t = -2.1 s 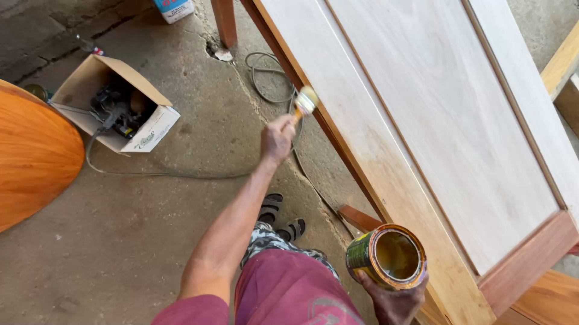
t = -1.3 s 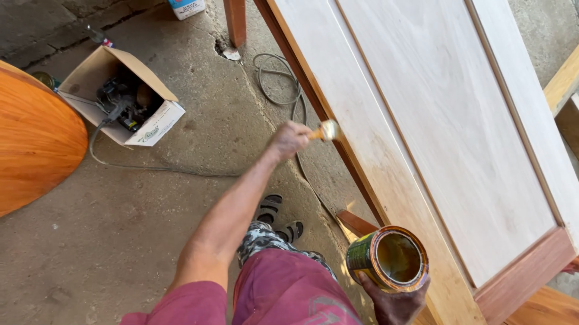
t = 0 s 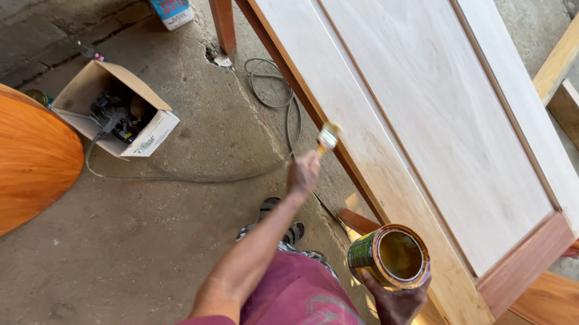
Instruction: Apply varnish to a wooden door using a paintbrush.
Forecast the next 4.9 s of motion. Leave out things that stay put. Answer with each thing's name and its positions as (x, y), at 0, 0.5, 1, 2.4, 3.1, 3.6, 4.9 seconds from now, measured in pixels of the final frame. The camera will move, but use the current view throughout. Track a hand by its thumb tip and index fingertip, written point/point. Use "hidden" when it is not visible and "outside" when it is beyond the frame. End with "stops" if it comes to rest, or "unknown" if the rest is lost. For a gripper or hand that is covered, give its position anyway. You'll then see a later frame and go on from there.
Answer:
yellow-handled paintbrush: (324, 145) (329, 152) (341, 176) (333, 174) (288, 78) (334, 131) (334, 79)
open green varnish can: (389, 256) (389, 260) (395, 261) (380, 267) (341, 231) (364, 230) (412, 245)
left hand: (313, 157)/(316, 167) (319, 151)/(314, 161) (330, 182)/(331, 188) (326, 174)/(323, 185) (283, 86)/(285, 98) (321, 130)/(327, 133) (324, 93)/(317, 96)
right hand: (364, 270)/(415, 253) (364, 273)/(415, 256) (369, 273)/(421, 257) (356, 282)/(405, 265) (311, 243)/(363, 220) (336, 236)/(392, 236) (387, 251)/(432, 245)

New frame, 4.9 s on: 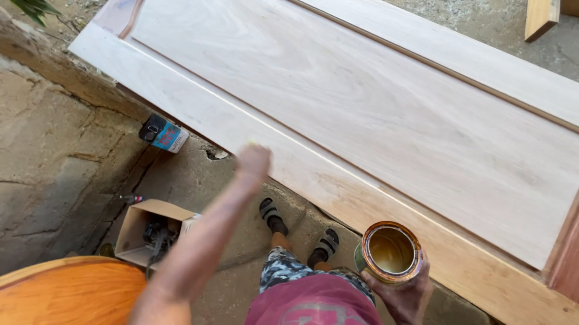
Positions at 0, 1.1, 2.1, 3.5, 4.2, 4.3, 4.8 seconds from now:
yellow-handled paintbrush: (253, 146) (281, 169) (334, 219) (342, 221) (325, 207) (327, 208) (322, 211)
open green varnish can: (388, 254) (371, 227) (354, 223) (349, 221) stops
left hand: (253, 160)/(248, 167) (264, 205)/(277, 182) (341, 217)/(336, 216) (346, 219)/(336, 220) (317, 204)/(323, 204) (318, 205)/(324, 204) (308, 207)/(319, 205)
right hand: (365, 272)/(410, 243) (351, 247)/(389, 213) (336, 244)/(375, 203) (337, 237)/(368, 200) (335, 235)/(376, 197) (335, 235)/(377, 196) (332, 239)/(379, 196)

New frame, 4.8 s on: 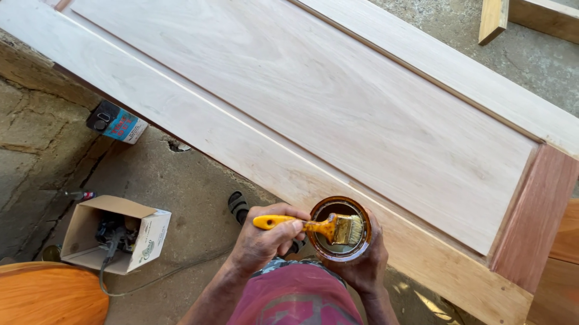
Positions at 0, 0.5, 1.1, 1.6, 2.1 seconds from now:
yellow-handled paintbrush: (310, 227) (304, 230) (320, 245) (316, 243) (304, 247)
left hand: (296, 223)/(307, 219) (289, 231)/(299, 224) (308, 265)/(319, 250) (304, 269)/(317, 251) (297, 271)/(301, 255)

